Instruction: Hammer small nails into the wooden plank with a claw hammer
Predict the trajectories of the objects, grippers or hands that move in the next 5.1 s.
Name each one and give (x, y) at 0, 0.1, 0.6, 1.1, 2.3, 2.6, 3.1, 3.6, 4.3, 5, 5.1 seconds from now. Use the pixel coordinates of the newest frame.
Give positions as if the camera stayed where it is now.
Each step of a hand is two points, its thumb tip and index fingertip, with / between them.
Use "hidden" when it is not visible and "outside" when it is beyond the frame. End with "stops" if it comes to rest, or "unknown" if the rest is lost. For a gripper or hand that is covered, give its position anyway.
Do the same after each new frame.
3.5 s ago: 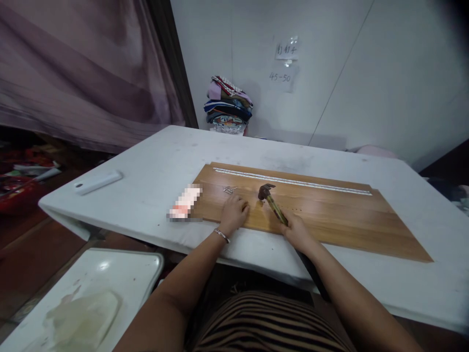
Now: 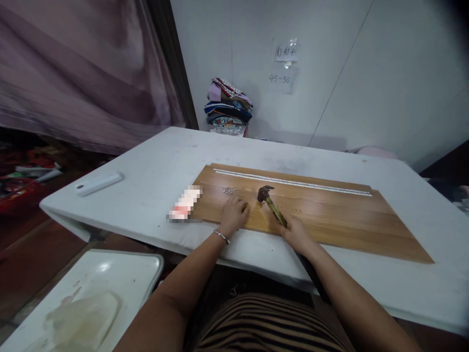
claw hammer with yellow and black handle: (283, 222) (283, 220) (283, 221) (283, 221) (283, 221) (285, 221) (317, 218) (336, 219) (332, 220) stops
left hand: (247, 207)/(248, 210) (247, 207)/(247, 210) (247, 207)/(247, 210) (247, 207)/(248, 210) (247, 207)/(248, 210) (247, 207)/(248, 211) (227, 195)/(229, 196) (230, 193)/(232, 198) (228, 189)/(229, 192) (236, 175)/(234, 172) (240, 178)/(238, 174)
right hand: (281, 227)/(270, 213) (281, 226)/(271, 214) (281, 227)/(271, 212) (281, 226)/(271, 212) (281, 227)/(271, 212) (282, 226)/(272, 211) (311, 219)/(305, 209) (335, 219)/(329, 212) (330, 219)/(328, 212) stops

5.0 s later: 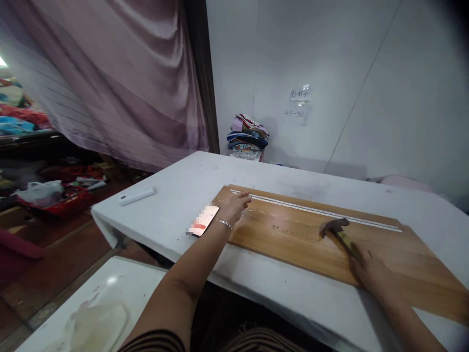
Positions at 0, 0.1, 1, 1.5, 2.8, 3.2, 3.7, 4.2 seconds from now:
left hand: (252, 196)/(251, 193) (256, 199)/(254, 196) (262, 221)/(268, 216) (263, 224)/(269, 218) (264, 224)/(272, 216) (262, 224)/(270, 217) (261, 222)/(267, 215) (263, 222)/(266, 222)

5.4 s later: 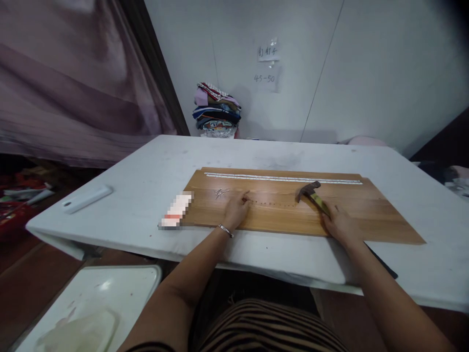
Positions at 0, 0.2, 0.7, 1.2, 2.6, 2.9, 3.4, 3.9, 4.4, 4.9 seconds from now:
claw hammer with yellow and black handle: (327, 212) (327, 212) (327, 212) (327, 212) (327, 212) (327, 212) (327, 212) (327, 212) (326, 210) (315, 216)
left hand: (247, 202)/(250, 191) (248, 199)/(252, 188) (252, 200)/(256, 188) (252, 199)/(257, 189) (254, 200)/(259, 191) (254, 201)/(259, 192) (255, 200)/(259, 192) (254, 201)/(260, 192) (240, 201)/(243, 194) (238, 204)/(241, 207)
right hand: (323, 213)/(322, 203) (323, 213)/(323, 203) (323, 213)/(323, 203) (324, 212)/(324, 203) (324, 212)/(323, 203) (324, 212)/(324, 203) (324, 212)/(323, 204) (323, 212)/(323, 203) (323, 211)/(321, 203) (305, 203)/(302, 201)

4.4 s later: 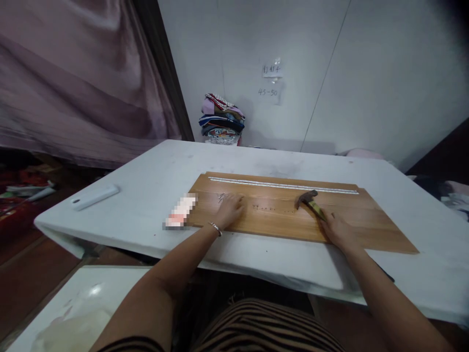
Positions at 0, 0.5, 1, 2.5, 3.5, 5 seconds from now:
claw hammer with yellow and black handle: (324, 218) (313, 222) (283, 227) (279, 227) stops
left hand: (242, 206)/(245, 199) (240, 208)/(242, 211) stops
right hand: (322, 219)/(320, 211) (304, 209)/(301, 207) (273, 225)/(276, 223) (268, 226)/(267, 215) stops

